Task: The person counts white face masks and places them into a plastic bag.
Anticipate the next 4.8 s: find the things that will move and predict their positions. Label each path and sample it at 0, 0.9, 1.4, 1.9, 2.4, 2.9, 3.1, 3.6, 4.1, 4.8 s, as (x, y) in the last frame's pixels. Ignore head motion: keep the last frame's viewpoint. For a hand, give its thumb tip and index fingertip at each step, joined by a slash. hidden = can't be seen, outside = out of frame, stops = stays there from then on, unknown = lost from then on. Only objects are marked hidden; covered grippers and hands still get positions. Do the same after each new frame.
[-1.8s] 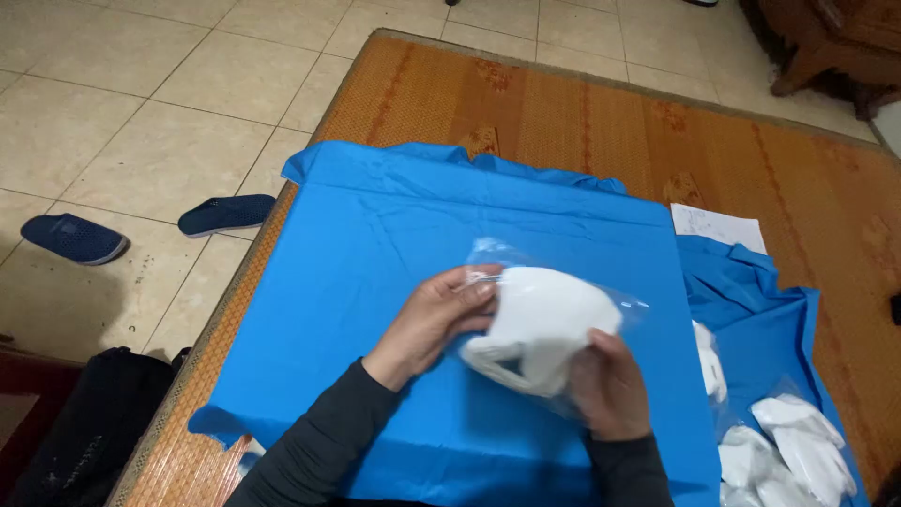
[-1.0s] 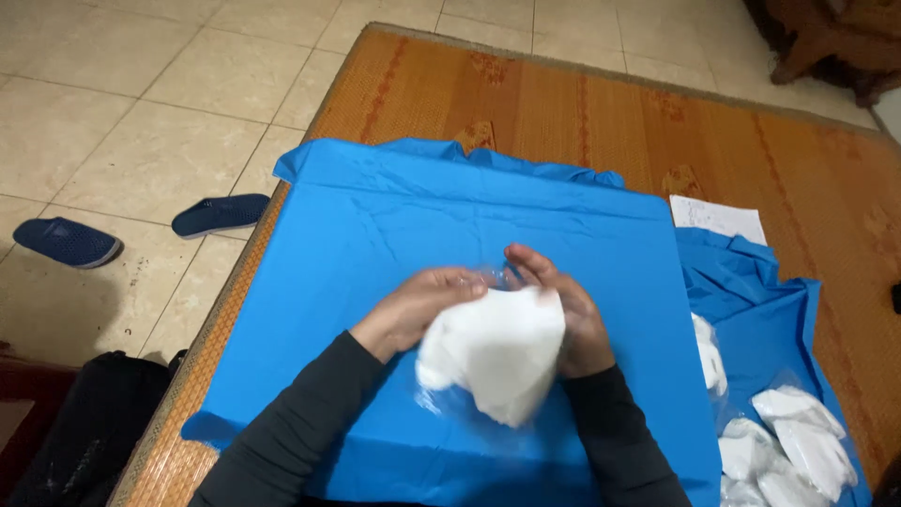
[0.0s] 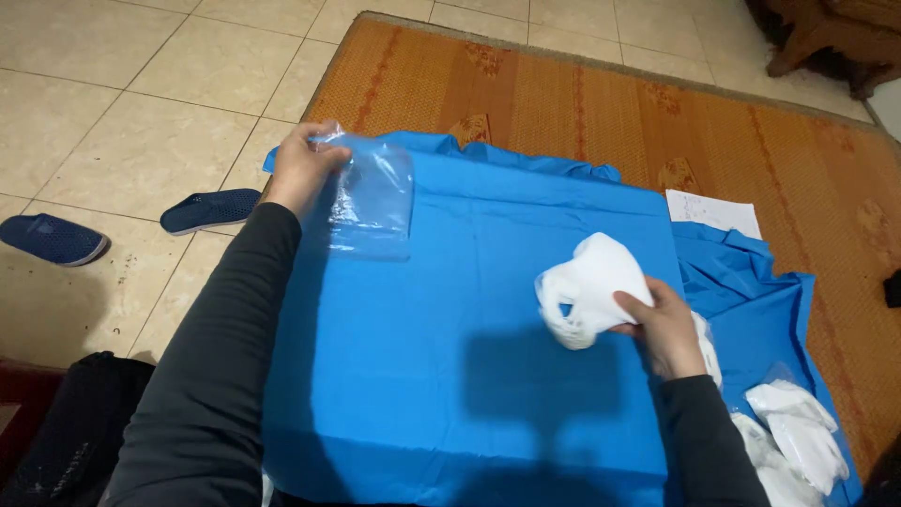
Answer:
stack of white face masks: (591, 287) (614, 268) stops
white face mask: hidden hidden (618, 260) (581, 257) (499, 274) (497, 280) stops
left hand: (349, 153)/(334, 133) (428, 256)/(429, 240) (469, 301)/(478, 287) (457, 284)/(463, 269) (441, 272)/(445, 250) (436, 278)/(440, 267) (438, 281)/(437, 264) (444, 278)/(442, 263) (446, 283)/(450, 270) (451, 285)/(453, 268)
right hand: (620, 293)/(623, 278) (633, 284)/(659, 263) (636, 280)/(660, 262) (630, 273)/(637, 265) (532, 296)/(540, 264) (526, 303)/(521, 282) (546, 298)/(544, 277) (637, 281)/(668, 254) (631, 285)/(653, 269) (656, 266)/(661, 267)

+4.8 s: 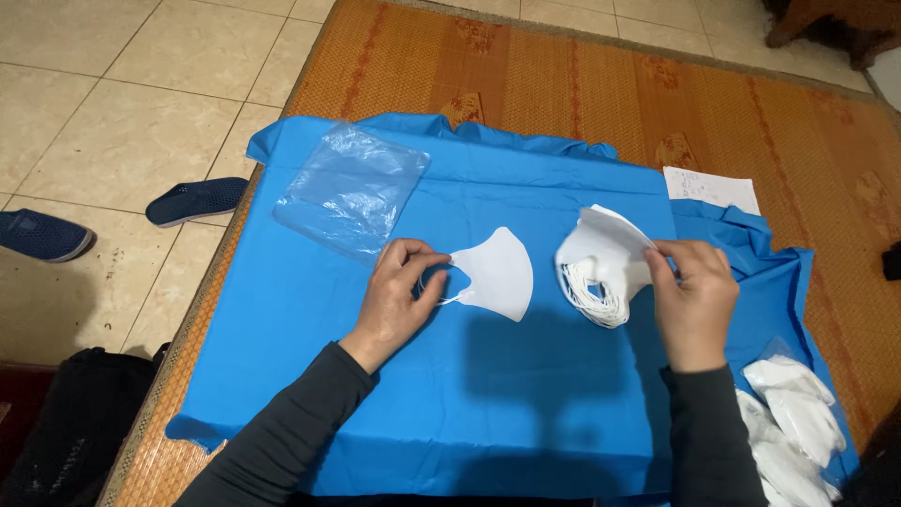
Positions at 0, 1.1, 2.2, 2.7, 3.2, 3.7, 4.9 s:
white face mask: (608, 249) (491, 270) (494, 272) (494, 272) (494, 272) (494, 272) hidden
white face mask: hidden hidden hidden hidden hidden (616, 243) (492, 267)
right hand: (653, 251)/(658, 251) (521, 284)/(517, 263) (631, 267)/(656, 247) (630, 266)/(652, 232) (632, 266)/(652, 239) (636, 263)/(648, 251) (521, 284)/(517, 264)

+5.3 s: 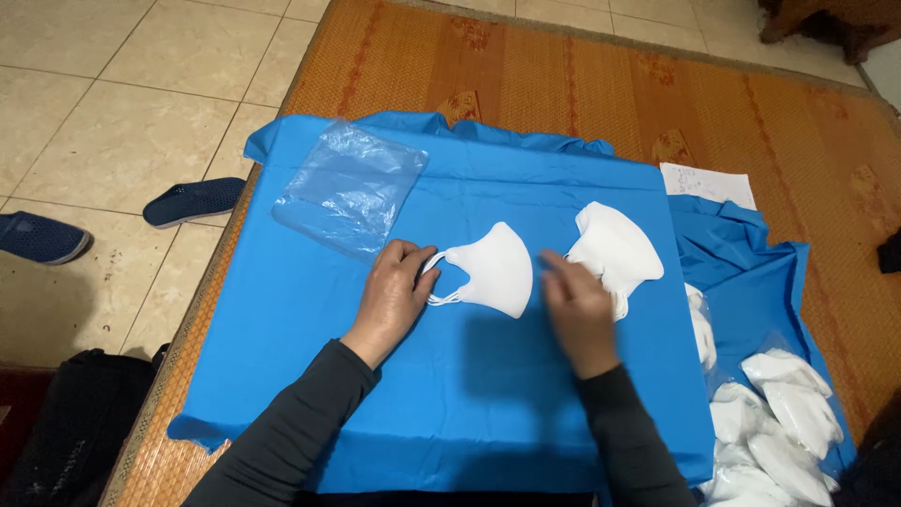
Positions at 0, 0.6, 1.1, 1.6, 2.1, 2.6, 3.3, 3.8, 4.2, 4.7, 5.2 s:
white face mask: hidden hidden (609, 249) (500, 266) (499, 261) (491, 266) (493, 268) (493, 268) (493, 268) hidden hidden
white face mask: hidden hidden hidden hidden hidden hidden hidden hidden (614, 245) (511, 250) (497, 261)
left hand: (436, 273)/(433, 247) (440, 269)/(433, 248) (442, 275)/(437, 249) (464, 299)/(469, 256) (439, 265)/(445, 236) (437, 275)/(440, 241) (440, 272)/(435, 243) (440, 276)/(439, 248) (442, 279)/(440, 249) (458, 295)/(456, 234) (438, 263)/(441, 238)
right hand: (547, 276)/(545, 255) (627, 259)/(649, 245) (631, 262)/(639, 258) (534, 281)/(542, 275) (530, 275)/(531, 252) (521, 282)/(519, 263) (633, 259)/(655, 239) (628, 263)/(658, 238) (649, 244)/(654, 242) (563, 272)/(551, 269) (528, 286)/(538, 244)

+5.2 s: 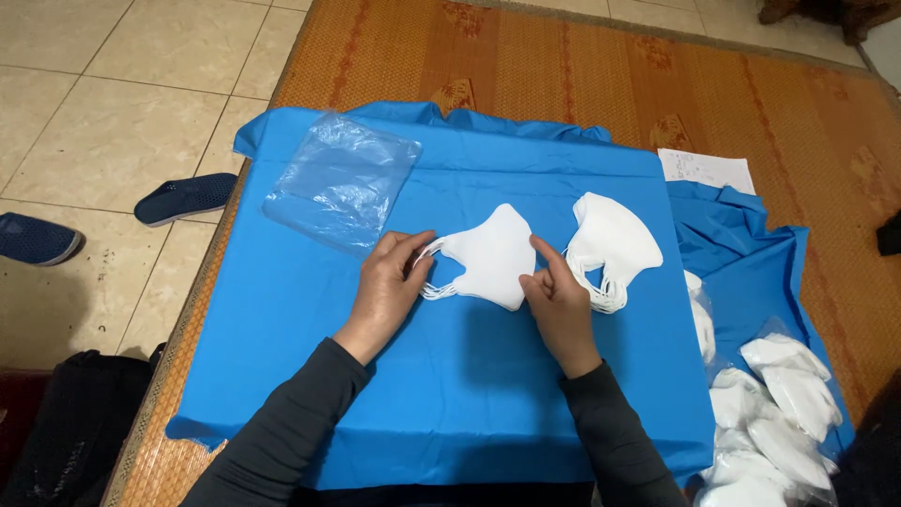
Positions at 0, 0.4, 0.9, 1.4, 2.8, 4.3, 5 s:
white face mask: hidden hidden hidden hidden (510, 245) (491, 263) (491, 263)
left hand: (432, 259)/(434, 233) (430, 268)/(433, 240) (434, 263)/(427, 239) (434, 261)/(426, 241) (453, 286)/(456, 240) (432, 264)/(428, 238) (431, 262)/(428, 236)
right hand: (523, 280)/(533, 238) (521, 280)/(517, 257) (576, 265)/(577, 246) (633, 255)/(654, 238) (539, 272)/(539, 250) (621, 251)/(627, 232) (622, 254)/(643, 241)

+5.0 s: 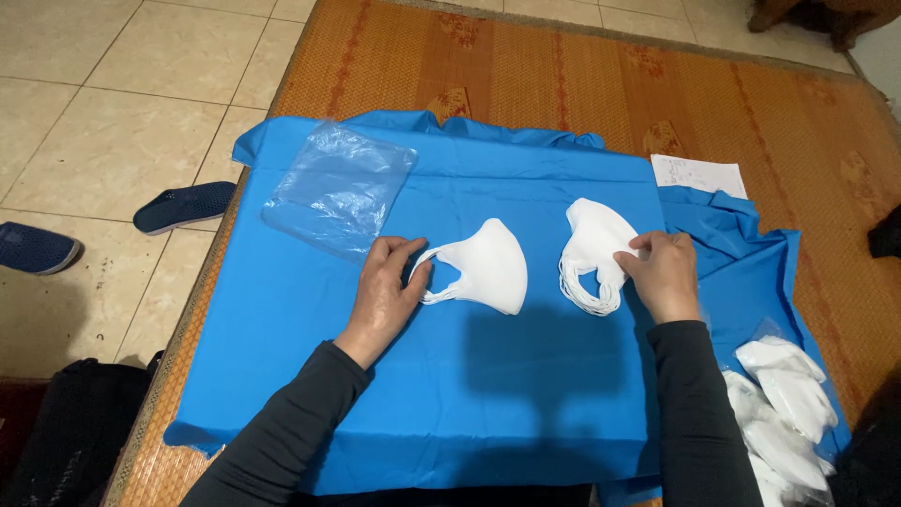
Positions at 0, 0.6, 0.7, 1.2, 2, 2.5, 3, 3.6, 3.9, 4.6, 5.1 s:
white face mask: hidden (603, 242) (605, 242) (498, 256) (488, 265) (487, 266) (487, 270) (487, 270) (487, 270) hidden hidden
white face mask: hidden hidden hidden hidden hidden hidden hidden (601, 245) (599, 242) (492, 260) (487, 266)
left hand: (429, 266)/(425, 240) (432, 269)/(429, 243) (434, 269)/(430, 243) (445, 284)/(440, 231) (433, 271)/(430, 242) (434, 269)/(428, 239) (432, 261)/(429, 240) (434, 265)/(431, 243) (436, 268)/(433, 245) (431, 259)/(428, 220) (431, 271)/(434, 241)
right hand: (617, 258)/(638, 245) (624, 256)/(643, 231) (638, 244)/(647, 235) (537, 273)/(528, 258) (514, 284)/(510, 266) (522, 287)/(524, 261) (616, 262)/(638, 234) (617, 262)/(638, 245) (625, 245)/(633, 240) (522, 275)/(532, 236) (515, 281)/(511, 259)

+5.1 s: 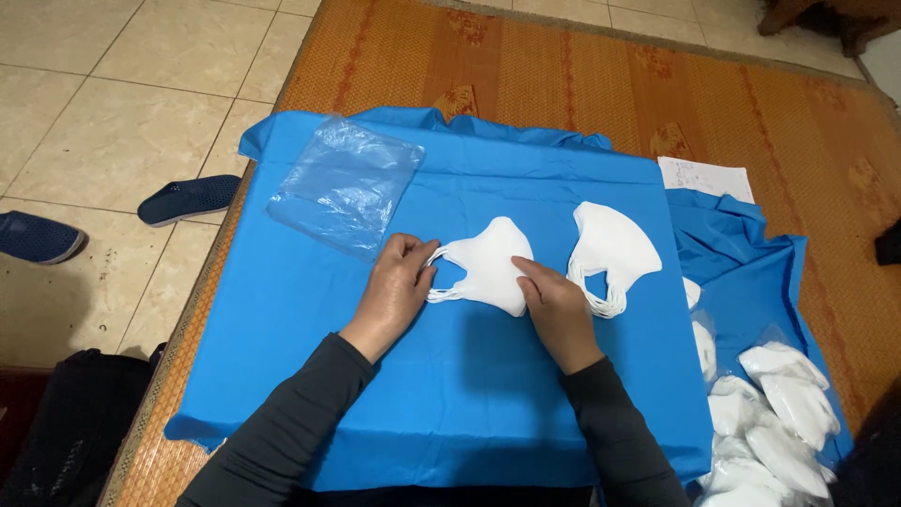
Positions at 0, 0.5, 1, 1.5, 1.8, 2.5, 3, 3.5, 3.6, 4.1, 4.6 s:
white face mask: hidden hidden hidden (605, 244) (605, 245) (513, 257) (494, 263) (490, 266) stops
left hand: (435, 269)/(439, 239) (437, 272)/(431, 244) (435, 264)/(427, 238) (435, 266)/(427, 239) (434, 267)/(428, 240) (453, 294)/(454, 228) (434, 259)/(438, 234) (434, 273)/(437, 247) (433, 271)/(436, 247) (439, 267)/(426, 240) (438, 269)/(427, 243)
right hand: (519, 280)/(516, 258) (529, 290)/(529, 261) (632, 261)/(649, 241) (626, 265)/(638, 253) (628, 264)/(647, 224) (565, 266)/(557, 261) (527, 276)/(540, 240) (521, 277)/(518, 258) (521, 280)/(518, 260) (626, 256)/(640, 235) (624, 261)/(637, 253)

